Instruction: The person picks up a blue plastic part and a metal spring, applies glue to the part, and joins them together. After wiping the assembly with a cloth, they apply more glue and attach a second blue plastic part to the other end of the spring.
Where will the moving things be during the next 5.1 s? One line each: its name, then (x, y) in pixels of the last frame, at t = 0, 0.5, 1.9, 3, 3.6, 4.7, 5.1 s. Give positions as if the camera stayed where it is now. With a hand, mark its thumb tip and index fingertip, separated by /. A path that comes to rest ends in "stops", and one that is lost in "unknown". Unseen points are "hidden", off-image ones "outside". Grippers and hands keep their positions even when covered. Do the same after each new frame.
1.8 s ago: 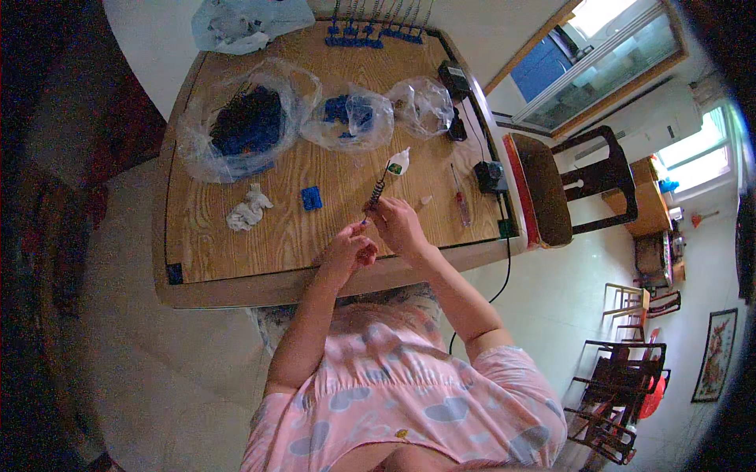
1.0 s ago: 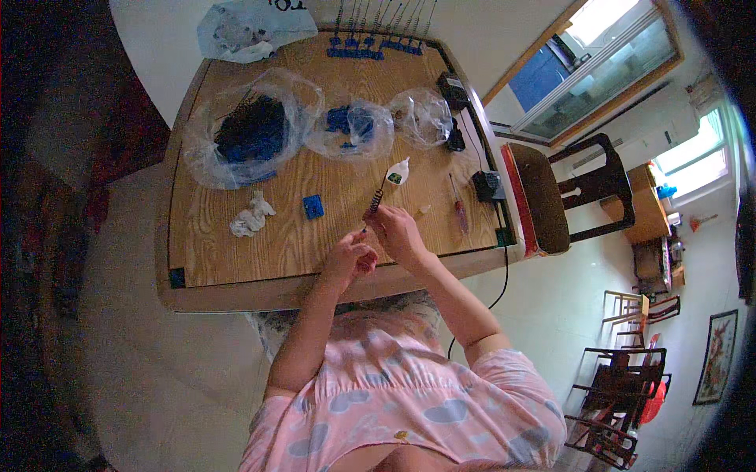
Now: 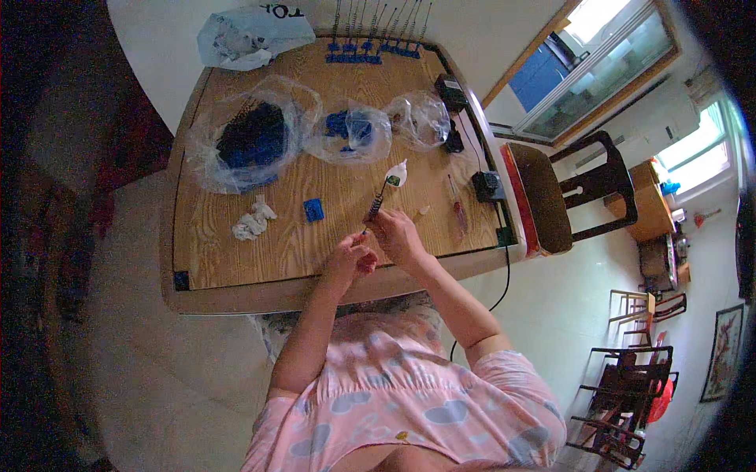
black metal spring rod with blue tip: (374, 209) (375, 209) (375, 207) (375, 208) (376, 209) (409, 208) (410, 268)
left hand: (368, 245)/(367, 235) (367, 245)/(367, 235) (367, 246)/(367, 235) (368, 244)/(368, 234) (368, 246)/(367, 235) (360, 248)/(354, 237) (325, 278)/(324, 267)
right hand: (373, 226)/(369, 218) (372, 226)/(368, 218) (373, 225)/(369, 218) (374, 229)/(367, 219) (373, 227)/(369, 219) (388, 222)/(383, 219) (382, 275)/(377, 268)

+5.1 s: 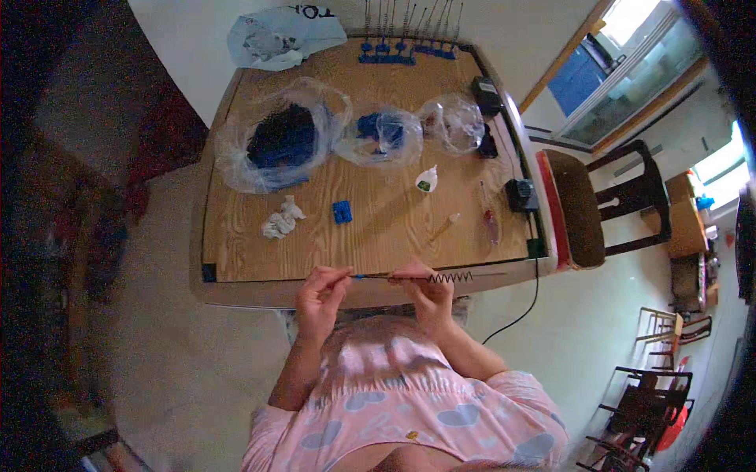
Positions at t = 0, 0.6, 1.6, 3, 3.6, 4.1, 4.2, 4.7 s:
black metal spring rod with blue tip: (432, 277) (439, 294) (450, 288) (436, 284) (401, 218) stops
crumpled white tissue: (282, 218) (282, 218) (282, 218) (282, 218) (282, 218) (286, 218) (303, 236) (303, 252)
left hand: (346, 281)/(346, 270) (367, 299)/(367, 288) (376, 294)/(377, 286) (382, 294)/(382, 285) (317, 246)/(315, 246) (282, 233)/(277, 229) (291, 246)/(289, 242) (295, 259)/(292, 255)
right hand: (403, 282)/(398, 275) (401, 300)/(403, 292) (412, 294)/(413, 287) (407, 289)/(407, 282) (410, 233)/(414, 223) (332, 261)/(329, 244) (314, 254)/(310, 235) (309, 256)/(306, 243)

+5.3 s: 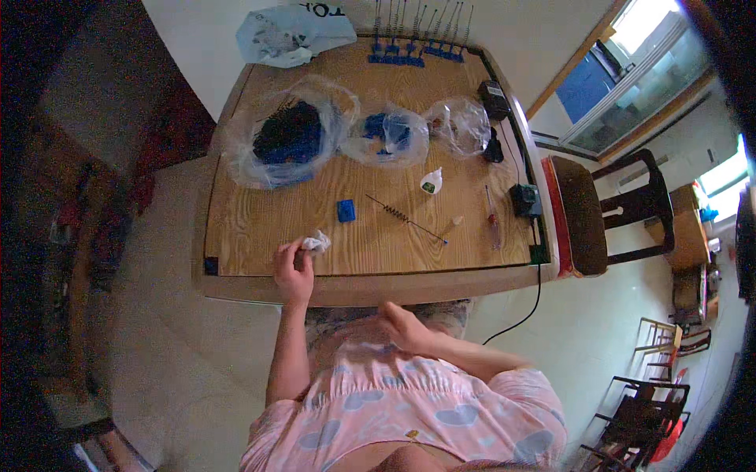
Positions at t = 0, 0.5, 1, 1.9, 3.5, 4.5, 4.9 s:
black metal spring rod with blue tip: (405, 219) (405, 219) (405, 219) (405, 220) (393, 238) (407, 229) (412, 220)
small blue plastic sleeve: hidden hidden hidden (382, 152) (341, 238) (374, 220) (387, 206)
left hand: (306, 252)/(300, 243) (303, 256)/(294, 239) (301, 256)/(296, 237) (377, 152)/(379, 148) (340, 243)/(338, 236) (351, 242)/(351, 223) (307, 251)/(305, 242)
right hand: (380, 320)/(379, 308) (387, 329)/(384, 315) (390, 328)/(381, 315) (410, 236)/(413, 218) (410, 251)/(404, 238) (414, 242)/(410, 232) (421, 231)/(422, 222)

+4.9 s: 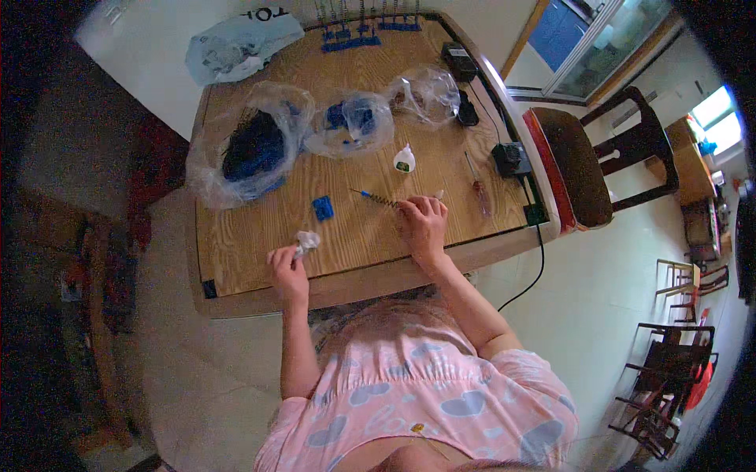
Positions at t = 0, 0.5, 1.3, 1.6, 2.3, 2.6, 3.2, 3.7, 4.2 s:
crumpled white tissue: (305, 243) (328, 251) (336, 256) (333, 257) (334, 255) (333, 256) (338, 256) (347, 252) (353, 248)
left hand: (297, 255)/(292, 247) (331, 259)/(326, 250) (333, 256)/(333, 254) (318, 251)/(324, 245) (305, 249)/(310, 245) (302, 249)/(306, 243) (328, 252)/(328, 248) (337, 255)/(337, 248) (336, 247)/(337, 237)
right hand: (405, 213)/(404, 203) (342, 259)/(330, 237) (342, 260)/(347, 251) (339, 263)/(343, 250) (343, 256)/(345, 243) (342, 256)/(344, 243) (345, 253)/(346, 241) (345, 248)/(346, 238) (350, 243)/(351, 232)

